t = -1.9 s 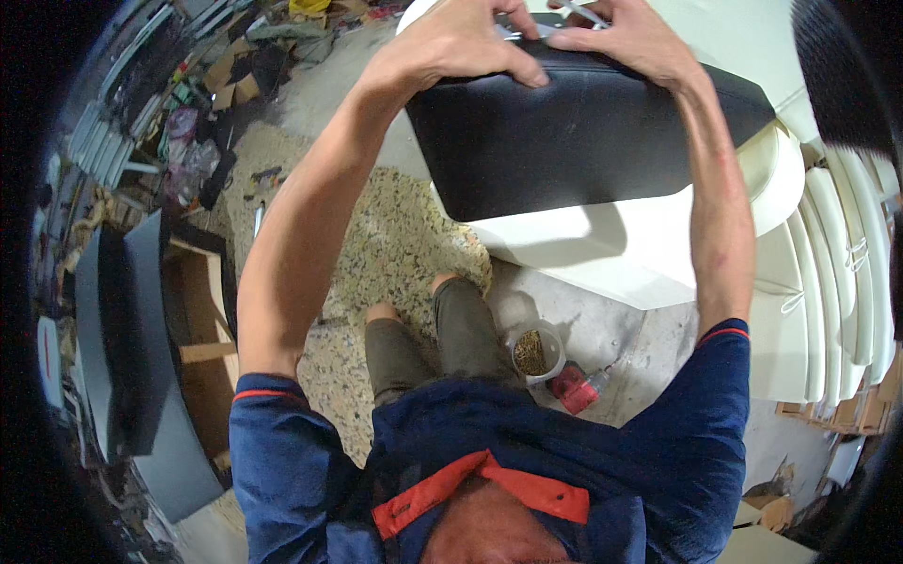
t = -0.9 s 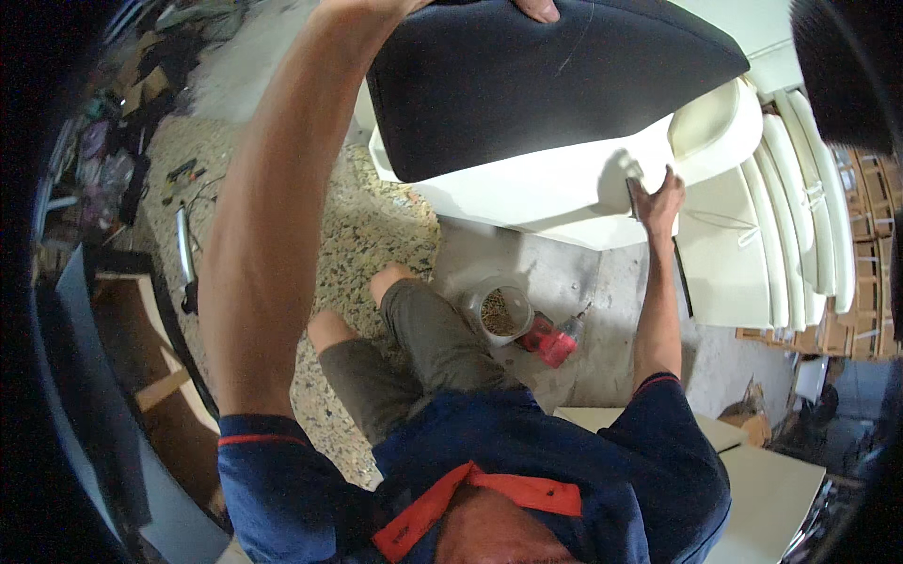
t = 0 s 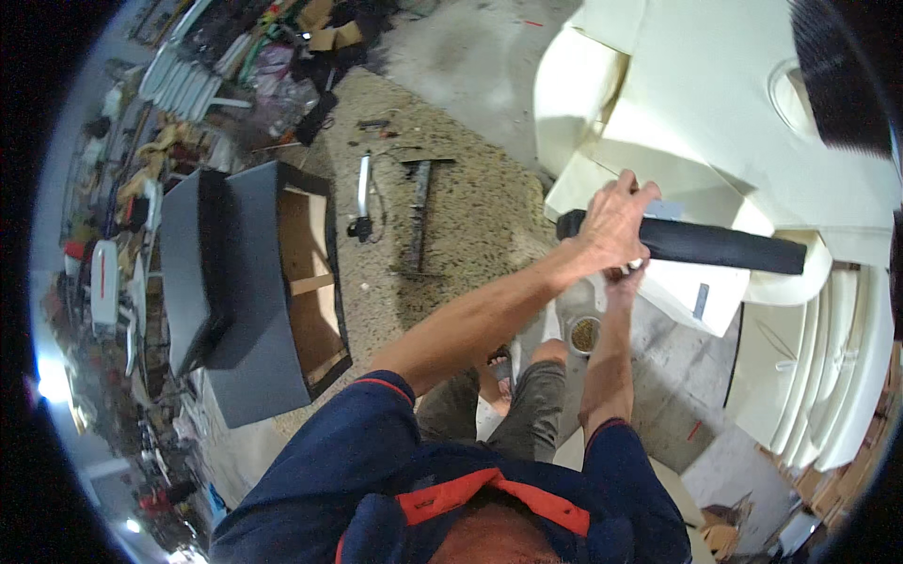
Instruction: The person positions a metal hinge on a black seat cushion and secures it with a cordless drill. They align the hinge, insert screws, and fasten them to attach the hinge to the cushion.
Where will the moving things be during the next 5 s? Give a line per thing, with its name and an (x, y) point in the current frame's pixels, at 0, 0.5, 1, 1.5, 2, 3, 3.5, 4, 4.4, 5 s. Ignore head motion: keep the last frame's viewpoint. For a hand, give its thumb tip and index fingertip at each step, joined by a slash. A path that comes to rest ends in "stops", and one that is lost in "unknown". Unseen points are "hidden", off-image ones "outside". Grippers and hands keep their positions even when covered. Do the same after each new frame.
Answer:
black seat cushion: (691, 244) (690, 252) (548, 197) (239, 64) outside (235, 30) (229, 108) (247, 113) (252, 127) (264, 138)
metal hinge: (663, 210) (663, 224) (398, 163) (178, 128) outside (175, 41) (180, 134) (207, 143) (218, 156) (222, 167)
left hand: (642, 246)/(647, 199) (636, 257)/(644, 221) (384, 222)/(378, 169) (173, 151)/(170, 128) outside (175, 28)/(172, 54) (168, 139)/(179, 147) (196, 151)/(204, 153) (199, 154)/(221, 162) (202, 150)/(227, 170)
right hand: (652, 256)/(629, 250) (748, 271)/(745, 238) (674, 219)/(666, 167) (349, 6)/(310, 2) outside (264, 20)/(266, 29) (275, 72)/(280, 75) (275, 98)/(286, 100) (275, 119)/(292, 119) (290, 147)/(305, 145)

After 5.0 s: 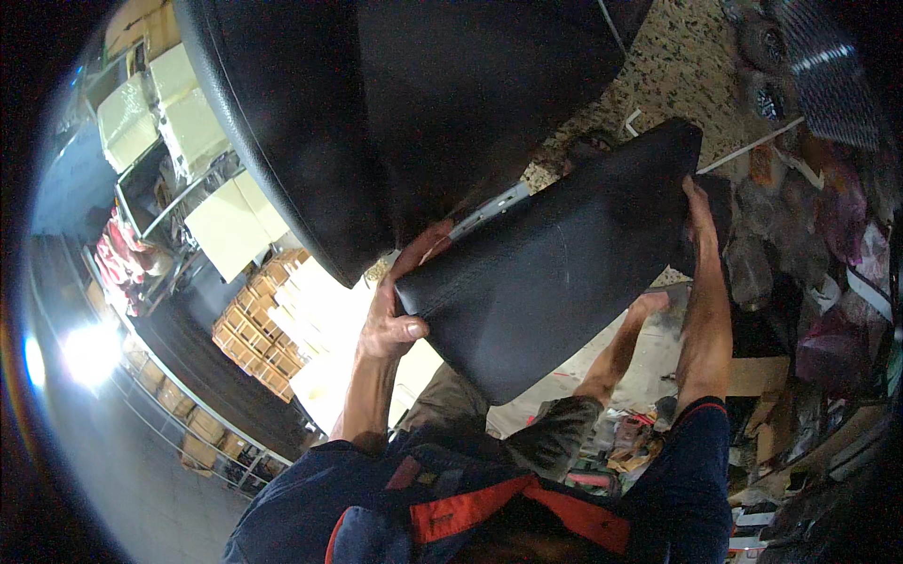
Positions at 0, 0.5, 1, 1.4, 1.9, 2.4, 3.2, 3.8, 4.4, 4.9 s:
black seat cushion: (550, 268) (543, 272) (547, 261) (550, 276) (513, 299) (535, 396) (547, 350) (539, 334) (609, 279) (604, 258)
metal hinge: (488, 210) (484, 198) (477, 199) (483, 204) (418, 258) (441, 390) (508, 338) (537, 272) (571, 186) (535, 134)
left hand: (426, 336)/(440, 228) (441, 319)/(442, 229) (382, 286)/(424, 250) (416, 270)/(426, 253) (396, 415)/(375, 281) (457, 485)/(411, 417) (518, 383)/(501, 346) (520, 320)/(510, 277) (572, 233)/(567, 178) (539, 138)/(537, 121)
right hand: (684, 172)/(676, 178) (666, 158)/(659, 166) (653, 143)/(642, 154) (653, 146)/(644, 157) (649, 175)/(640, 178) (634, 227)/(634, 227) (682, 194)/(692, 185) (728, 174)/(738, 167) (573, 171)/(587, 153) (514, 145)/(516, 122)

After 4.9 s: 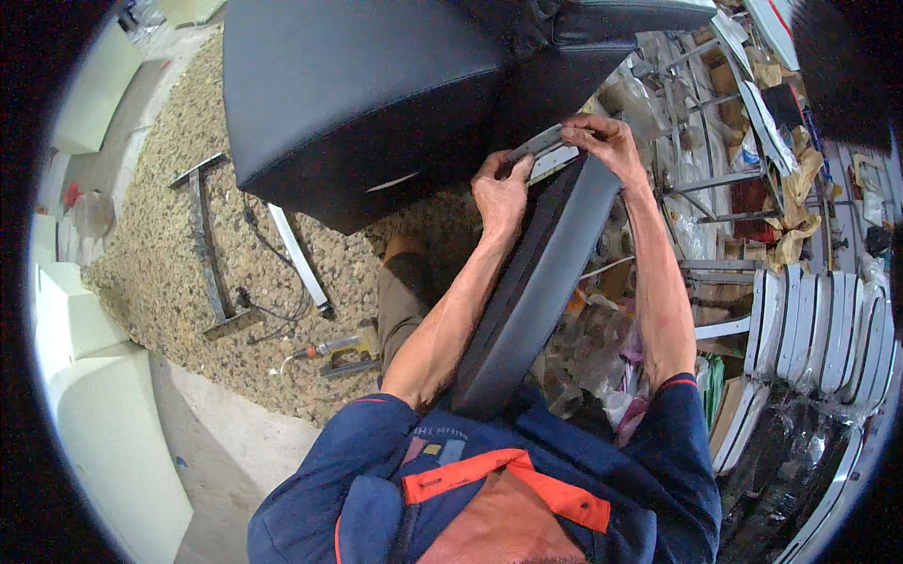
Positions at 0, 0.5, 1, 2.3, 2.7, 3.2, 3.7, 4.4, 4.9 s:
black seat cushion: (539, 282) (538, 274) (530, 269) (522, 268) (532, 273) (534, 263) (530, 250) (489, 238) (519, 209)
metal hinge: (545, 149) (553, 130) (539, 126) (541, 118) (542, 113) (546, 121) (552, 124) (514, 125) (514, 118)
left hand: (526, 160)/(516, 155) (534, 138)/(518, 134) (521, 132)/(508, 132) (526, 117)/(514, 117) (526, 119)/(515, 120) (530, 120)/(516, 122) (532, 123)/(521, 126) (511, 126)/(506, 128) (509, 115)/(513, 117)
right hand: (566, 133)/(562, 127) (577, 125)/(576, 119) (559, 116)/(562, 111) (553, 150)/(584, 133) (578, 147)/(582, 137) (570, 126)/(573, 119) (583, 116)/(579, 110) (562, 180)/(568, 167) (513, 211)/(532, 170)

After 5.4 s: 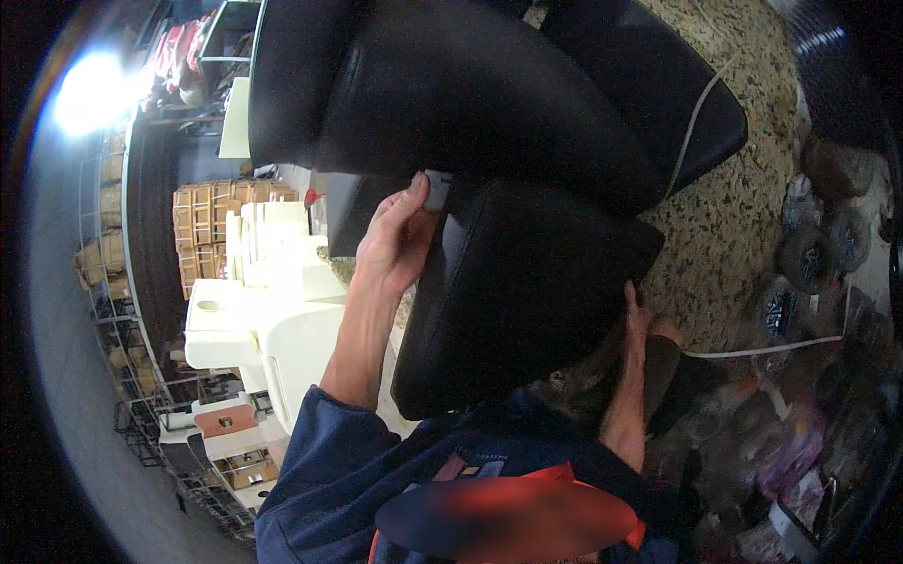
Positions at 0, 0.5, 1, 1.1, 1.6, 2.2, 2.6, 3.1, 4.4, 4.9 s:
black seat cushion: (515, 289) (509, 278) (502, 306) (499, 307) (506, 308) (501, 313) (494, 313) (486, 296) (483, 253) (483, 251)
metal hinge: (437, 190) (428, 179) (425, 187) (423, 192) (410, 192) (420, 205) (427, 214) (433, 223) (462, 174) (462, 173)
left hand: (405, 180)/(428, 183) (405, 186)/(422, 191) (428, 274)/(451, 214) (426, 269)/(444, 219) (439, 271)/(433, 216) (422, 266)/(408, 213) (405, 313)/(388, 242) (399, 306)/(382, 224) (431, 254)/(447, 208) (431, 257)/(446, 210)
right hand: (629, 284)/(636, 288) (636, 295)/(643, 298) (616, 313)/(626, 315) (613, 317)/(625, 312) (619, 326)/(630, 321) (616, 320)/(633, 315) (607, 316)/(619, 308) (593, 305)/(600, 292) (587, 274)/(601, 264) (585, 277)/(601, 264)

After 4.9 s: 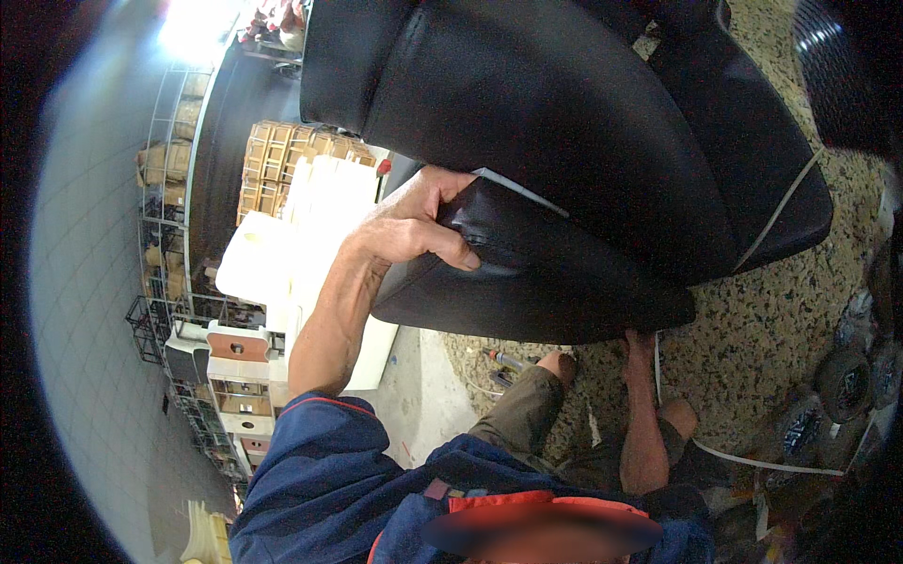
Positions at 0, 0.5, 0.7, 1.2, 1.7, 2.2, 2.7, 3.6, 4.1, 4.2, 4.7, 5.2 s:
black seat cushion: (529, 275) (527, 276) (530, 276) (530, 277) (530, 279) (529, 277) (533, 281) (479, 273) (494, 262) (491, 261) (484, 258) (489, 266)
metal hinge: (522, 190) (523, 189) (523, 188) (523, 190) (522, 192) (521, 193) (514, 192) (368, 164) (448, 174) (452, 180) (447, 176) (426, 175)
left hand: (462, 271)/(494, 225) (457, 275)/(496, 220) (458, 274)/(496, 221) (463, 271)/(496, 225) (459, 268)/(497, 224) (453, 270)/(490, 223) (438, 266)/(467, 203) (309, 227)/(303, 150) (372, 263)/(407, 194) (376, 278)/(416, 192) (364, 271)/(399, 197) (353, 272)/(358, 157)
right hand: (625, 331)/(646, 322) (629, 329)/(646, 321) (630, 326)/(647, 319) (631, 329)/(646, 318) (630, 331)/(643, 322) (630, 327)/(641, 318) (620, 332)/(634, 324) (590, 323)/(617, 295) (614, 330)/(620, 317) (623, 326)/(629, 314) (608, 334)/(623, 318) (609, 330)/(626, 318)

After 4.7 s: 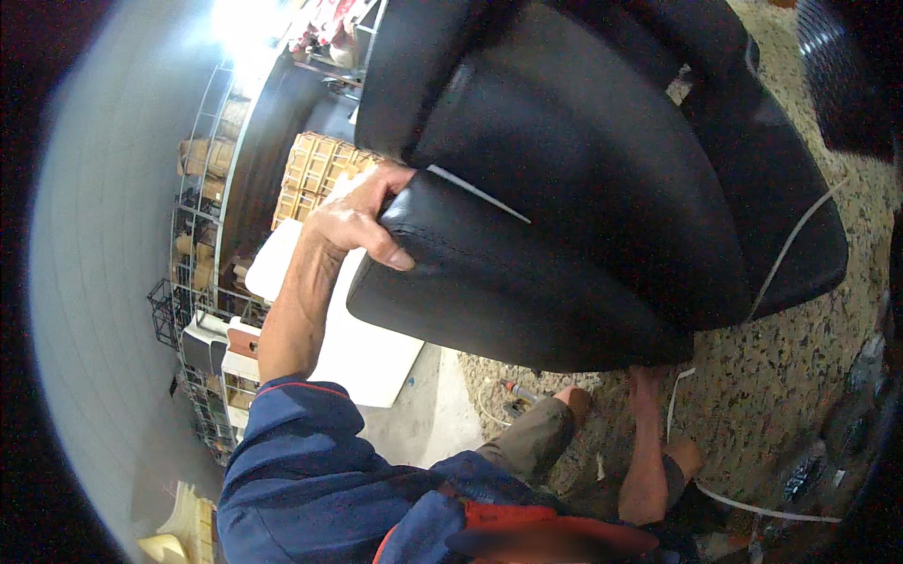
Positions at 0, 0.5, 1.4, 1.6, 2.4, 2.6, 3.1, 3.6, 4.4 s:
black seat cushion: (511, 285) (514, 292) (511, 292) (511, 292) (507, 286) (510, 288) (514, 282) (491, 343) (397, 436)
metal hinge: (478, 193) (458, 191) (465, 192) (465, 194) (479, 193) (482, 194) (492, 187) (376, 288) (324, 386)
left hand: (388, 276)/(430, 210) (377, 276)/(395, 169) (384, 275)/(411, 182) (385, 277)/(411, 179) (398, 281)/(439, 209) (401, 283)/(443, 215) (422, 264)/(459, 217) (338, 349)/(365, 303) (299, 417)/(322, 389)
right hand: (628, 375)/(645, 359) (629, 370)/(648, 358) (631, 367)/(627, 360) (626, 367)/(643, 349) (625, 375)/(647, 350) (634, 372)/(651, 356) (640, 368)/(651, 356) (660, 416)/(674, 401) (622, 513)/(693, 482)

